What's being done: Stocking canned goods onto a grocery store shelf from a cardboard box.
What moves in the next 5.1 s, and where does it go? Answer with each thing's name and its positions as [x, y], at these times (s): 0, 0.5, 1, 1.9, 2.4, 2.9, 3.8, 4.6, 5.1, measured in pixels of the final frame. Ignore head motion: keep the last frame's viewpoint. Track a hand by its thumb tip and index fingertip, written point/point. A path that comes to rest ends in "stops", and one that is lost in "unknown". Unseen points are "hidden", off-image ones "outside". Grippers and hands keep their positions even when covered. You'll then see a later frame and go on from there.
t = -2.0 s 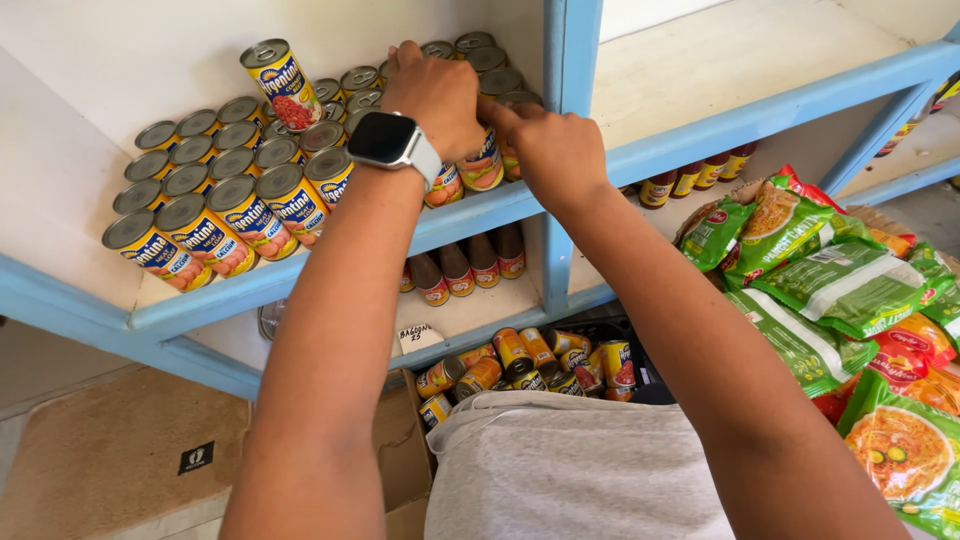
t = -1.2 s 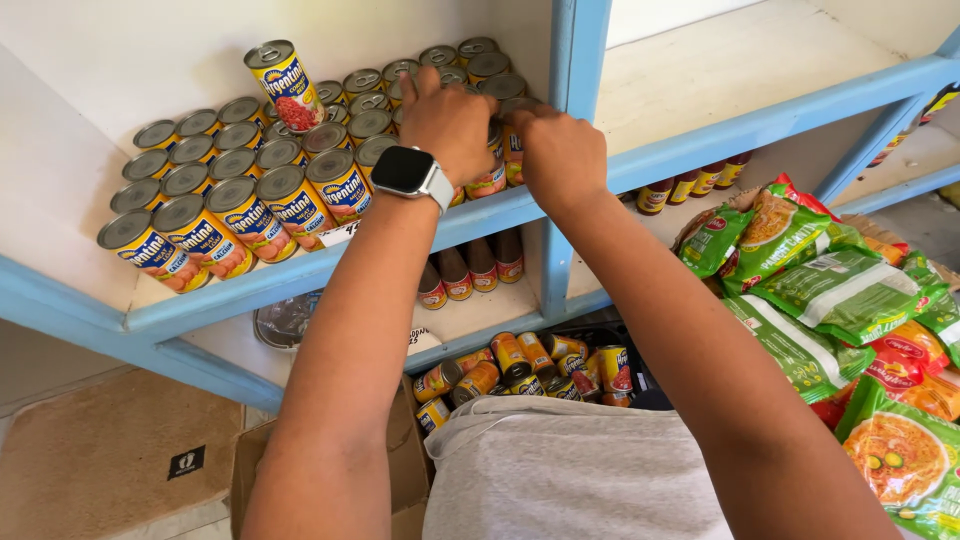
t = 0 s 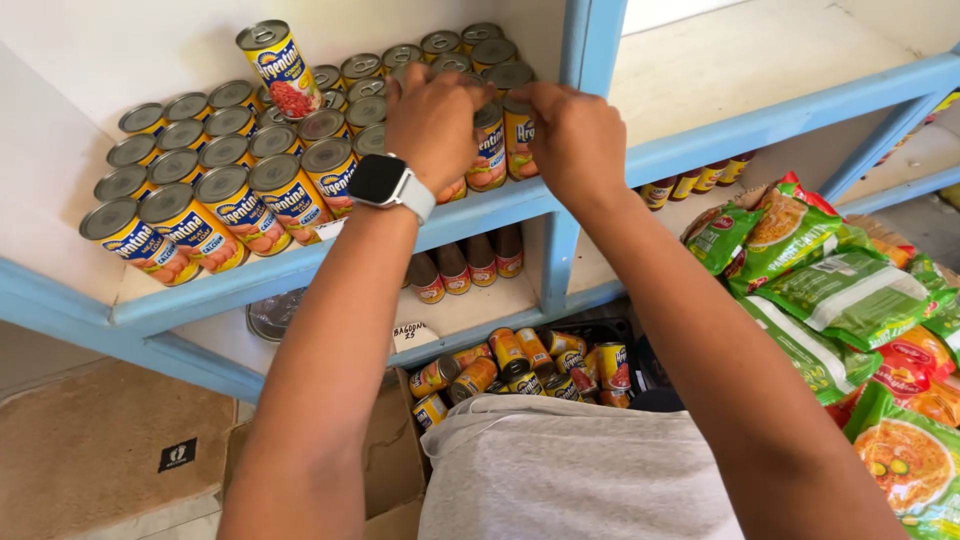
yellow Argentina meat loaf can: hidden hidden hidden hidden [350, 507] [341, 494] [317, 464] [320, 92] [344, 22]
left hand: [477, 133]/[493, 93] [464, 110]/[471, 115] [437, 168]/[439, 123] [341, 445]/[330, 421] [347, 506]/[321, 503] [349, 479]/[343, 477] [327, 477]/[298, 449] [343, 137]/[282, 17] [357, 44]/outside
right hand: [536, 119]/[516, 94] [513, 126]/[507, 131] [511, 125]/[509, 126] [398, 375]/[372, 367] [367, 500]/[366, 492] [370, 497]/[374, 490] [327, 487]/[302, 437] [359, 145]/[301, 70] [365, 44]/outside

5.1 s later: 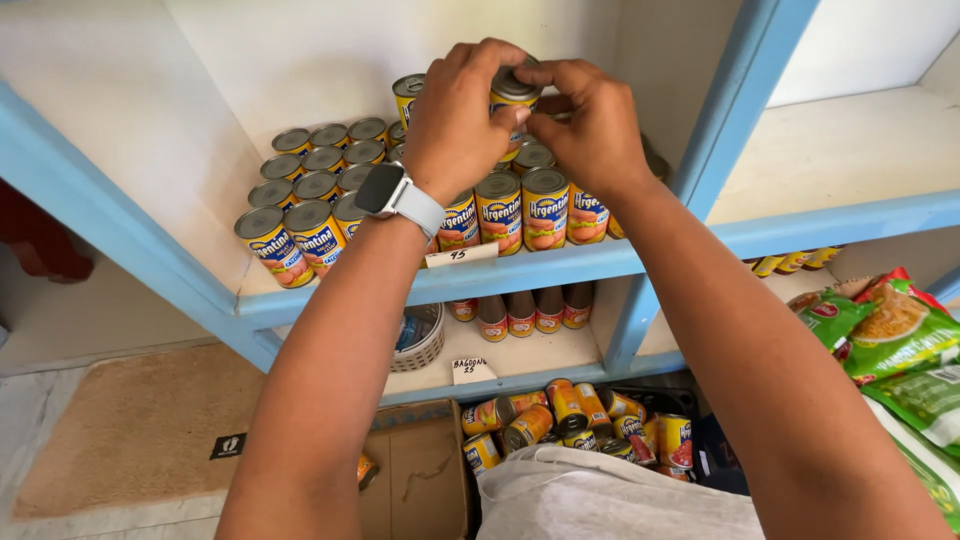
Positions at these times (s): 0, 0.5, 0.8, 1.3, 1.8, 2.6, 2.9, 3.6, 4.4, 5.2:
yellow Argentina meat loaf can: [513, 96] [495, 79] [491, 105] [488, 110] [468, 96] stops
yellow Argentina meat loaf can: [327, 506] [327, 506] [327, 506] [327, 506] [327, 506] [341, 501] [346, 499] [390, 517] [383, 490] [437, 281]
left hand: [521, 115]/[518, 56] [505, 93]/[494, 55] [501, 99]/[489, 76] [486, 93]/[483, 78] [460, 115]/[461, 95] [334, 486]/[330, 477] [341, 511]/[336, 518] [401, 523]/[372, 512] [403, 489]/[374, 471] [462, 314]/[422, 234]
right hand: [525, 116]/[523, 73] [501, 98]/[508, 68] [502, 100]/[517, 82] [501, 106]/[509, 77] [523, 129]/[513, 91] [408, 481]/[390, 475] [434, 523]/[422, 513] [425, 536]/[415, 515] [400, 498]/[393, 465] [458, 318]/[444, 263]

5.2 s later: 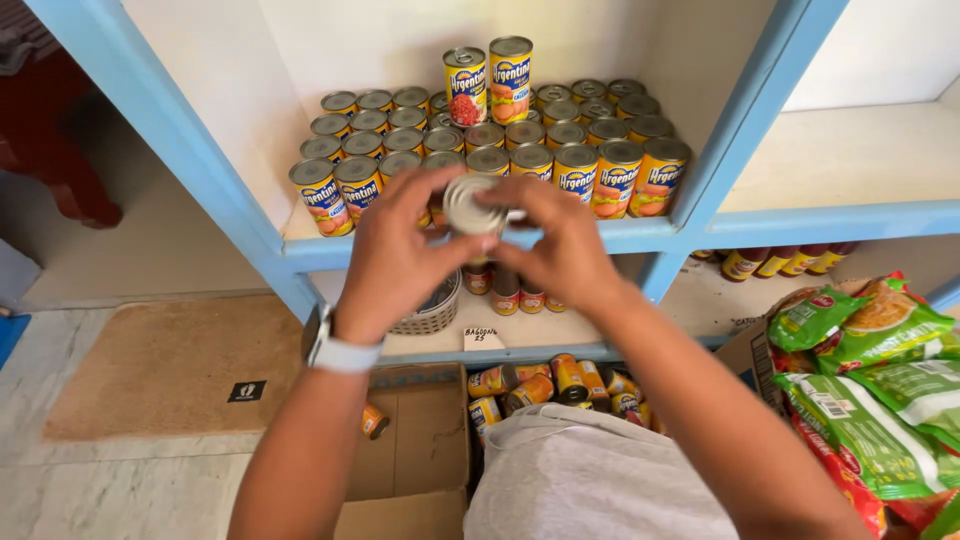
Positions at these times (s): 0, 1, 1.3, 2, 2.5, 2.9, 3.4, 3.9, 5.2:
yellow Argentina meat loaf can: [474, 207] [554, 105] [553, 110] [557, 109] [569, 93] [570, 98] [570, 99] [564, 101] [626, 82]
left hand: [491, 241]/[463, 169] [574, 91]/[545, 47] [568, 90]/[549, 60] [573, 96]/[552, 57] [574, 84]/[550, 67] [579, 92]/[550, 71] [548, 79]/[540, 40] [571, 103]/[567, 60] [629, 66]/[637, 43]
right hand: [486, 247]/[480, 195] [558, 107]/[563, 65] [558, 107]/[560, 68] [622, 134]/[608, 98] [619, 152]/[602, 126] [623, 157]/[600, 129] [611, 173]/[597, 142] [531, 347]/[515, 327] [576, 168]/[595, 136]

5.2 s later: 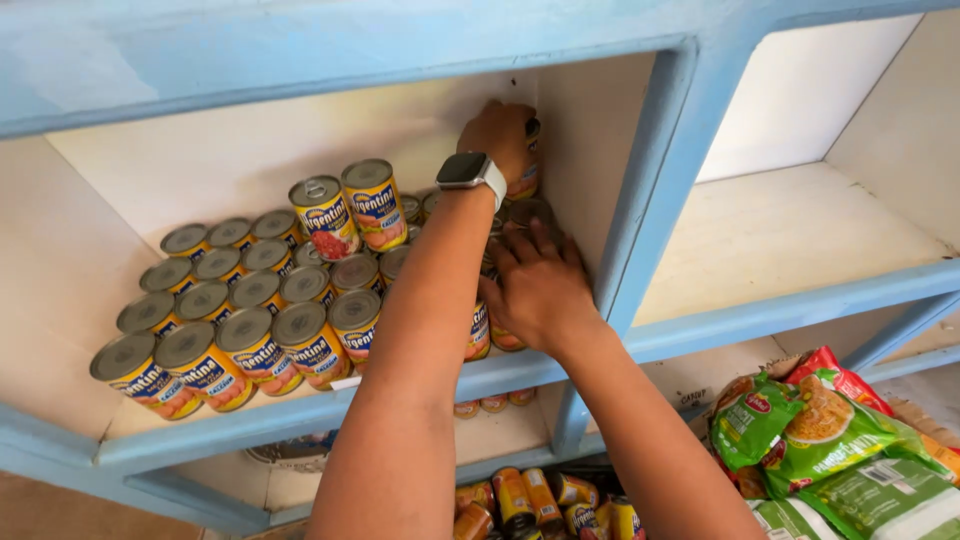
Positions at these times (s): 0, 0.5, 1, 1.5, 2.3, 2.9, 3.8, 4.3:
yellow Argentina corned beef can: [326, 219] [326, 219] [326, 219] [326, 219] [326, 219] [326, 219] [349, 191] [435, 167]
yellow Argentina meat loaf can: [375, 206] [375, 206] [375, 206] [375, 206] [423, 179] [477, 157] stops
left hand: [526, 140]/[531, 115] [525, 117]/[525, 104] [522, 114]/[515, 109] [463, 170]/[457, 121] [435, 177]/[418, 141] [488, 143]/[471, 108] [348, 208]/[330, 152] [441, 173]/[418, 121]

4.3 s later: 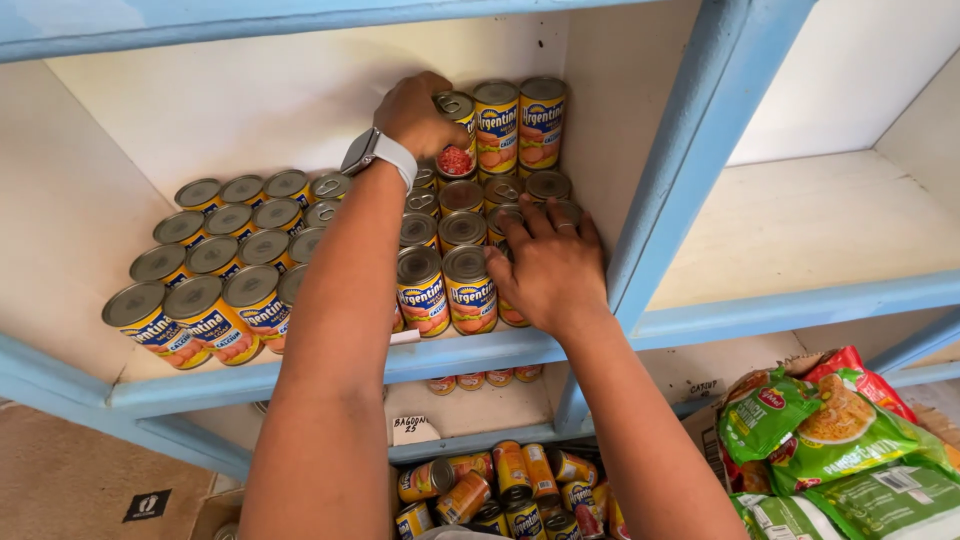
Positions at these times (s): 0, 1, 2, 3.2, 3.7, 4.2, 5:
yellow Argentina corned beef can: hidden hidden outside hidden [269, 513] [362, 246] [410, 150]
left hand: [463, 143]/[443, 87] [459, 144]/[419, 85] outside unknown
right hand: [493, 251]/[506, 210] [496, 249]/[509, 206] outside unknown

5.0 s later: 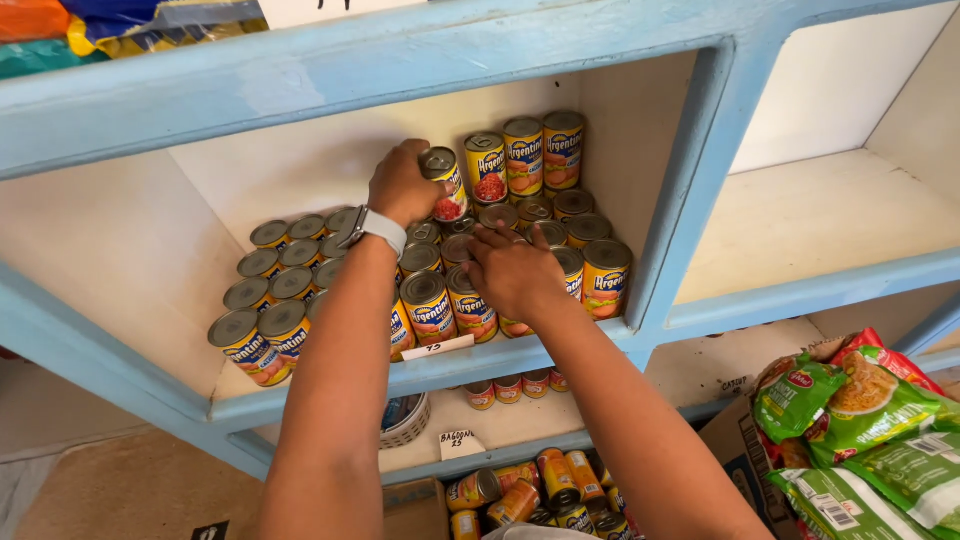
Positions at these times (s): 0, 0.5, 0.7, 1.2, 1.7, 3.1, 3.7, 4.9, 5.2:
yellow Argentina corned beef can: [444, 185] [449, 182] [448, 181] [450, 177] [452, 176] [485, 165] stops
left hand: [452, 189]/[426, 149] [453, 180]/[430, 142] [453, 176]/[431, 140] [456, 176]/[436, 137] [463, 174]/[417, 116] [437, 238]/[404, 169] [349, 538]/[341, 527] unknown
right hand: [470, 267]/[473, 240] [470, 266]/[472, 239] [470, 265]/[472, 238] [471, 266]/[472, 238] [473, 266]/[473, 237] [476, 267]/[477, 238] [493, 279]/[486, 255] [464, 271]/[464, 242] [461, 270]/[462, 243]

